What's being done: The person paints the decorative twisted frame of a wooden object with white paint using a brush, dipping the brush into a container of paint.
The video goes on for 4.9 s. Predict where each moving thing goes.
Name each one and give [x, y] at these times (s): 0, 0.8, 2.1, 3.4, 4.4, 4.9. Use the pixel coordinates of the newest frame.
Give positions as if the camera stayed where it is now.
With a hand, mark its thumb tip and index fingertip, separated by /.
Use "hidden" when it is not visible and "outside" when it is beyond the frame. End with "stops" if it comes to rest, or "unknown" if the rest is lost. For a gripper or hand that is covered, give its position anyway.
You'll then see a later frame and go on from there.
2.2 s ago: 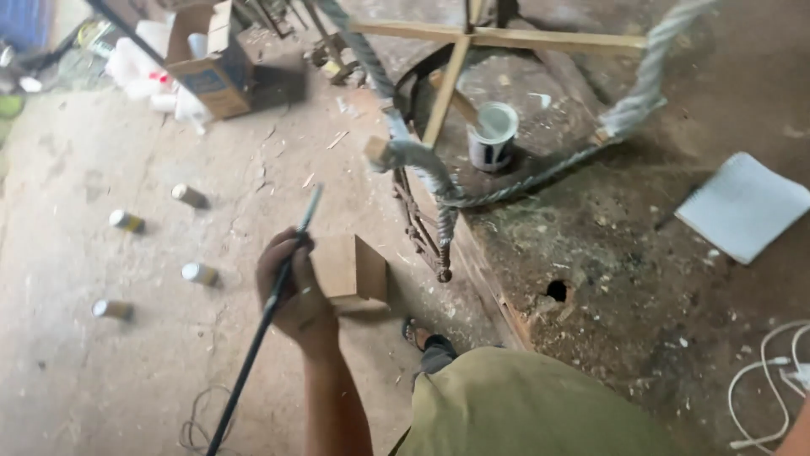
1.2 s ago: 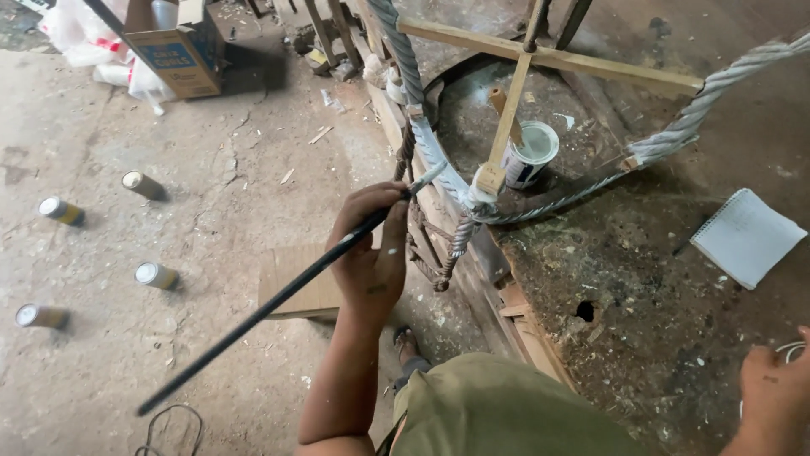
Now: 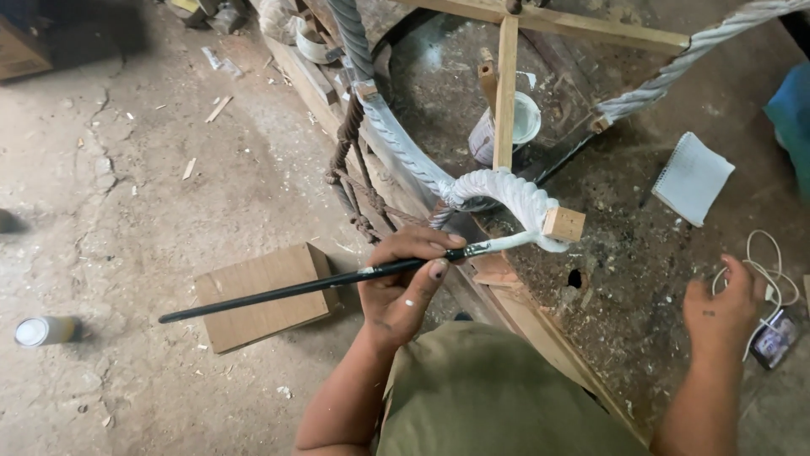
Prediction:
long black paintbrush: [354, 276] [278, 221] [259, 176] outside [577, 101] [580, 110]
left hand: [443, 259]/[444, 254] [425, 215]/[424, 208] [469, 197]/[475, 192] [707, 43]/[699, 6] [293, 313]/[285, 320] [315, 319]/[306, 329]
right hand: [702, 283]/[723, 258] [671, 278]/[693, 253] [664, 297]/[690, 274] [800, 13]/outside [556, 100]/[550, 106] [574, 103]/[566, 110]

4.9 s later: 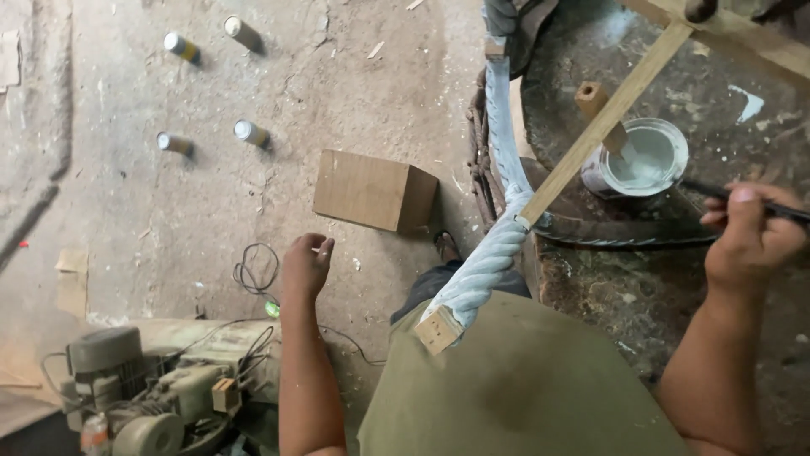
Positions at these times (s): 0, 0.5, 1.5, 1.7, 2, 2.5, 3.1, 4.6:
long black paintbrush: [753, 203] [712, 267] [629, 271] [629, 272] [635, 304] outside outside [387, 378]
left hand: [329, 241]/[325, 243] [353, 267]/[347, 272] [354, 289]/[350, 295] [355, 288]/[351, 295] [356, 280]/[351, 286] [363, 245]/[355, 247] [335, 243]/[321, 253] [390, 262]/[395, 258]
right hand: [747, 189]/[734, 192] [781, 234]/[769, 286] [750, 234]/[692, 238] [747, 221]/[700, 239] [776, 269]/[730, 282] outside outside [377, 375]/[380, 361]

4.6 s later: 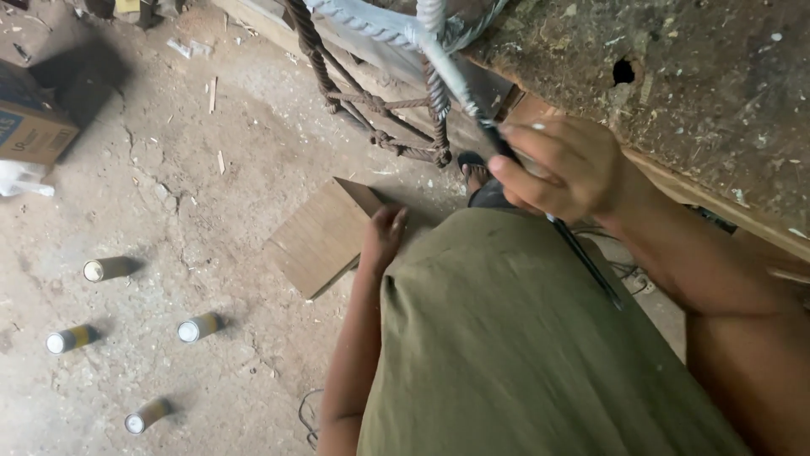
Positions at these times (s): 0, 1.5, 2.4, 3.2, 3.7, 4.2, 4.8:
long black paintbrush: [519, 167] [420, 100] [454, 113] [410, 126] [422, 127] [413, 113] [582, 202]
left hand: [404, 210]/[405, 210] [429, 107]/[412, 80] [467, 118]/[443, 100] [418, 127]/[400, 108] [430, 130]/[411, 107] [422, 117]/[407, 96] [548, 164]/[542, 149]
right hand: [509, 182]/[496, 164] [579, 146]/[588, 112] [579, 144]/[585, 111] [577, 144]/[582, 115] [579, 144]/[583, 115] [580, 146]/[588, 115] [571, 206]/[552, 177]

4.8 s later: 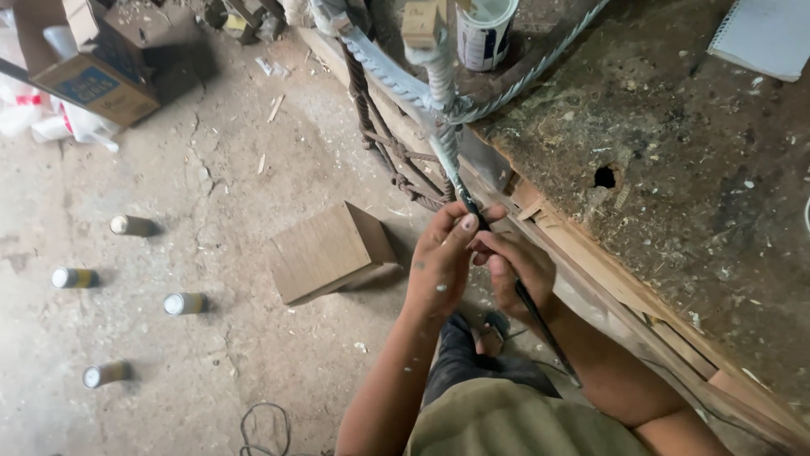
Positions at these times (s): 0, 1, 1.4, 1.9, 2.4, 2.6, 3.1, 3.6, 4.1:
long black paintbrush: [500, 260] [520, 184] [514, 196] [515, 211] [516, 196] [533, 177] [512, 207] [521, 206] [554, 179]
left hand: [474, 218]/[480, 206] [387, 350]/[383, 346] [387, 347]/[384, 343] [385, 335]/[381, 332] [378, 328]/[374, 324] [374, 323]/[371, 319] [357, 299]/[355, 294] [356, 295]/[354, 291] [371, 274]/[367, 271]
right hand: [491, 261]/[482, 232] [517, 200]/[513, 155] [508, 202]/[498, 163] [503, 206]/[492, 167] [506, 197]/[492, 158] [532, 201]/[526, 153] [495, 190]/[485, 153] [493, 179]/[479, 151] [531, 168]/[514, 144]

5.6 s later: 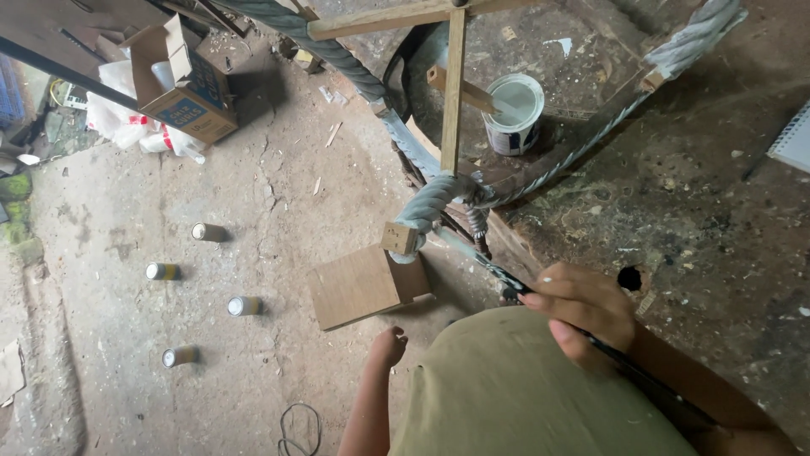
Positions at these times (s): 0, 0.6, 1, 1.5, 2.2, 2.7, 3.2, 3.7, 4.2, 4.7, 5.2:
long black paintbrush: [570, 324] [582, 320] [581, 297] [568, 272] [541, 136] [590, 100] [532, 85] [517, 75] [558, 79] [616, 125] [680, 196]
can of white paint: [513, 113] [513, 113] [513, 113] [513, 113] [513, 113] [513, 113] [507, 105] [498, 100] [538, 111] [581, 146] [637, 192]
wooden stirring stick: [462, 91] [462, 91] [462, 91] [462, 91] [462, 91] [462, 91] [462, 91] [432, 87] [463, 109] [506, 134] [614, 161]
left hand: [408, 337]/[404, 331] [413, 343]/[408, 337] [414, 339]/[410, 334] [416, 321]/[412, 318] [427, 339]/[423, 342] [435, 364]/[430, 369] [462, 362]/[460, 363] [460, 350]/[453, 346] [479, 279]/[476, 269] [540, 137]/[518, 136] [632, 186]/[625, 163]
right hand: [555, 327]/[523, 307] [572, 331]/[530, 309] [561, 301]/[519, 287] [541, 276]/[514, 265] [538, 135]/[532, 120] [581, 116]/[575, 104] [500, 133]/[530, 64] [489, 126]/[509, 57] [531, 143]/[542, 67] [569, 181]/[597, 104] [608, 212]/[677, 179]

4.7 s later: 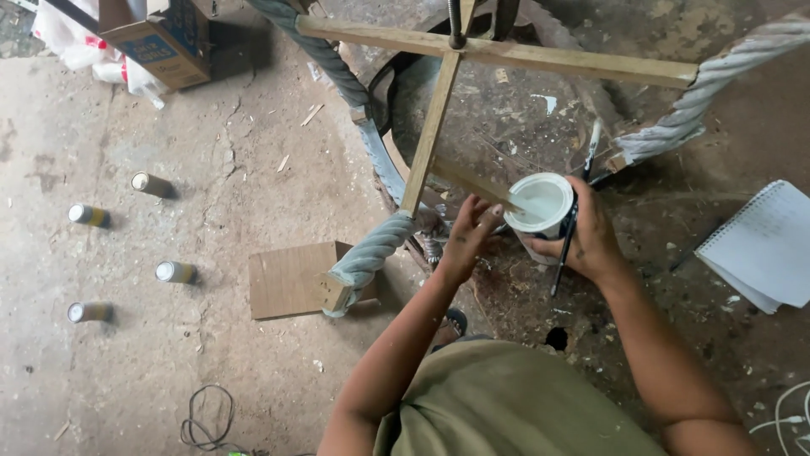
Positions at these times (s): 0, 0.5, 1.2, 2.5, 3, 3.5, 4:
long black paintbrush: [575, 209] [614, 286] [699, 435] [711, 322] [733, 335] stops
can of white paint: [542, 213] [581, 267] [588, 270] [679, 281] stops
wooden stirring stick: [475, 186] [566, 241] [575, 267] [741, 226] stops
white spiral notebook: [758, 244] [758, 244] [758, 244] [758, 244] [791, 243] outside outside
black pen: [682, 257] [682, 257] [682, 257] [682, 257] [682, 257] [757, 222] outside
left hand: [504, 202]/[486, 188] [577, 265]/[576, 240] [572, 280]/[577, 279] [609, 243]/[614, 237] [687, 239]/[680, 224] [766, 203]/[762, 207] [771, 197]/[756, 200]
right hand: [523, 244]/[564, 178] [551, 280]/[617, 264] [676, 379]/[672, 378] [680, 310]/[688, 305] [708, 285]/[748, 258] outside outside

